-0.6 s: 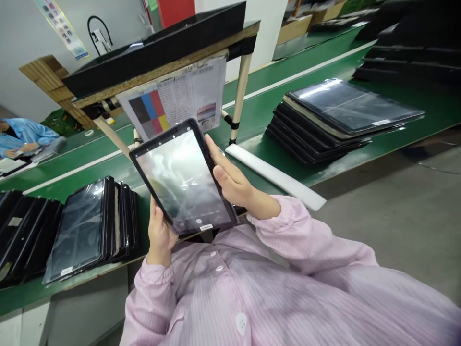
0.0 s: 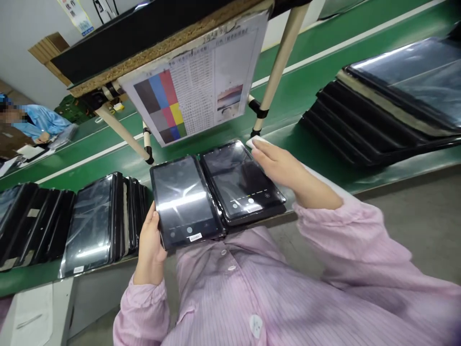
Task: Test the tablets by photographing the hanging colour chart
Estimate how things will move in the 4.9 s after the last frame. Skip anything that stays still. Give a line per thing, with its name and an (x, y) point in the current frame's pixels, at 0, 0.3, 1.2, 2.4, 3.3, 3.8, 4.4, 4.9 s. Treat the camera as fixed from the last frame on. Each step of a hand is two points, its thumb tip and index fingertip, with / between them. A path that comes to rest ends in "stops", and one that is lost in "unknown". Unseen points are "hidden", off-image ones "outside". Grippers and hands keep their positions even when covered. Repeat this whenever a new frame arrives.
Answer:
black tablet with white label: (184, 202) (191, 198) (189, 193) stops
black tablet with white label: (240, 179) (240, 179) (242, 178) (199, 171) (212, 190) (247, 181) (242, 182) (242, 182)
left hand: (159, 208)/(157, 200) (165, 205)/(164, 197) (166, 206)/(166, 201) (216, 215)/(160, 205) (175, 212)/(167, 192) (211, 190)/(203, 178) (202, 214)/(208, 205) (184, 204)/(182, 193)

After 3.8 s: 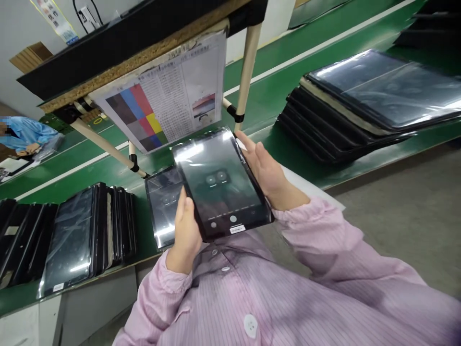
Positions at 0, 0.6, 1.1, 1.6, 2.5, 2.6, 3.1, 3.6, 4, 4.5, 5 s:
black tablet with white label: (222, 185) (221, 185) (221, 185) (221, 185) (220, 185) (221, 185) (222, 180) (169, 206) (175, 203) outside outside
left hand: (188, 196)/(183, 184) (182, 219)/(189, 210) (167, 210)/(166, 200) (177, 211)/(178, 200) (158, 216)/(148, 206) (158, 216)/(148, 206) (153, 216)/(150, 205) (146, 211)/(146, 201) (154, 208)/(143, 194) (393, 93)/(328, 62) (414, 73)/(367, 60)
right hand: (254, 141)/(232, 133) (227, 164)/(219, 156) (233, 176)/(220, 175) (239, 175)/(233, 181) (228, 174)/(227, 176) (228, 174)/(226, 173) (226, 168)/(226, 154) (186, 196)/(191, 180) (206, 212)/(205, 177) outside outside

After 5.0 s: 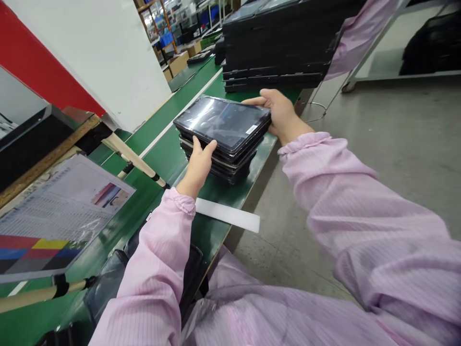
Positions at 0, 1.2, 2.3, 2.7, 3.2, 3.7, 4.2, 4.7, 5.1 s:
black tablet with label at bottom: hidden (122, 306) (130, 303) (132, 308) (130, 313) stops
black tablet with label at top: (169, 252) (165, 252) (166, 256) (165, 264) (170, 249) (172, 249) (172, 250) (164, 253) (164, 253)
left hand: (214, 140)/(196, 131) (159, 336)/(147, 302) (103, 338)/(97, 328) (107, 344)/(98, 330) outside/(95, 330) (120, 261)/(119, 256) (114, 329)/(118, 310) outside outside/(95, 331)
right hand: (262, 90)/(243, 103) (163, 241)/(162, 223) (164, 248)/(167, 235) (159, 258)/(161, 235) (167, 244)/(168, 219) (160, 229)/(159, 214) (159, 233)/(159, 212) (177, 273)/(172, 269) (170, 246)/(168, 231)

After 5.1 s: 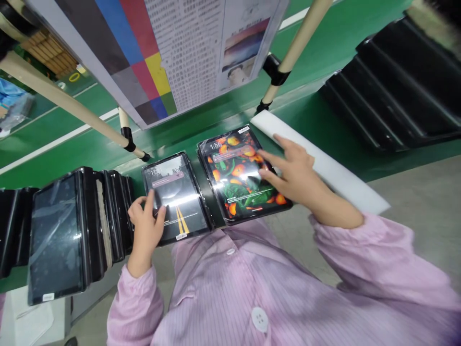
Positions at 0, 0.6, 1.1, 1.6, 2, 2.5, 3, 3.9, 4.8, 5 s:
long white foam strip: (321, 161) (321, 161) (313, 157) (307, 158) (283, 162) (281, 162) (363, 180) (344, 143) (326, 171) (326, 171)
left hand: (161, 207)/(154, 193) (164, 224)/(144, 206) (176, 243)/(145, 217) (174, 234)/(149, 210) (179, 248)/(180, 230) (187, 250)/(190, 234) (245, 227)/(249, 210) (197, 238)/(198, 226) (168, 231)/(142, 206) (144, 215)/(146, 206)
right hand: (259, 170)/(256, 156) (290, 183)/(294, 151) (280, 153)/(297, 132) (294, 169)/(288, 148) (263, 172)/(250, 165) (262, 172)/(250, 166) (347, 184)/(332, 169) (329, 169)/(356, 141) (271, 196)/(274, 161) (274, 180)/(282, 151)

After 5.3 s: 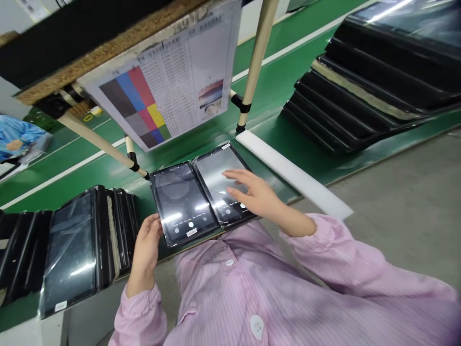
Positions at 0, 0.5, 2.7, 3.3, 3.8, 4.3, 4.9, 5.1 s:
black tablet with label at bottom: (183, 203) (181, 202) (182, 169) (194, 190) (236, 191) (227, 188) (177, 202) (175, 204)
left hand: (158, 217)/(157, 215) (167, 211)/(166, 208) (185, 219)/(142, 199) (160, 217)/(151, 199) (170, 213)/(162, 204) (153, 202)/(156, 202) (140, 212)/(152, 206) (144, 213)/(150, 207)
right hand: (226, 189)/(220, 175) (202, 211)/(192, 195) unknown

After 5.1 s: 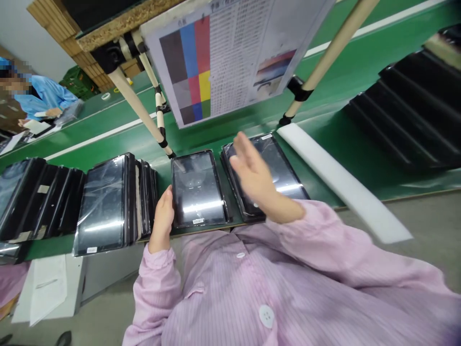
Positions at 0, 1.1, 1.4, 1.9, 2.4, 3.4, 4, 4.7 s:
black tablet with label at top: (265, 175) (265, 175) (265, 175) (265, 175) (284, 168) (226, 146) (226, 147) (275, 175)
left hand: (169, 189)/(173, 186) (197, 222)/(174, 194) (232, 212)/(227, 185) (256, 186)/(235, 167) (259, 188)/(232, 166) (240, 204)/(185, 187) (239, 207)/(186, 187) (213, 194)/(199, 171)
right hand: (230, 156)/(236, 134) (290, 171)/(292, 178) (284, 167)/(289, 179) (298, 169)/(293, 174) (312, 178)/(310, 142) (291, 150)/(244, 164) (306, 154)/(242, 160) (413, 138)/(335, 84)

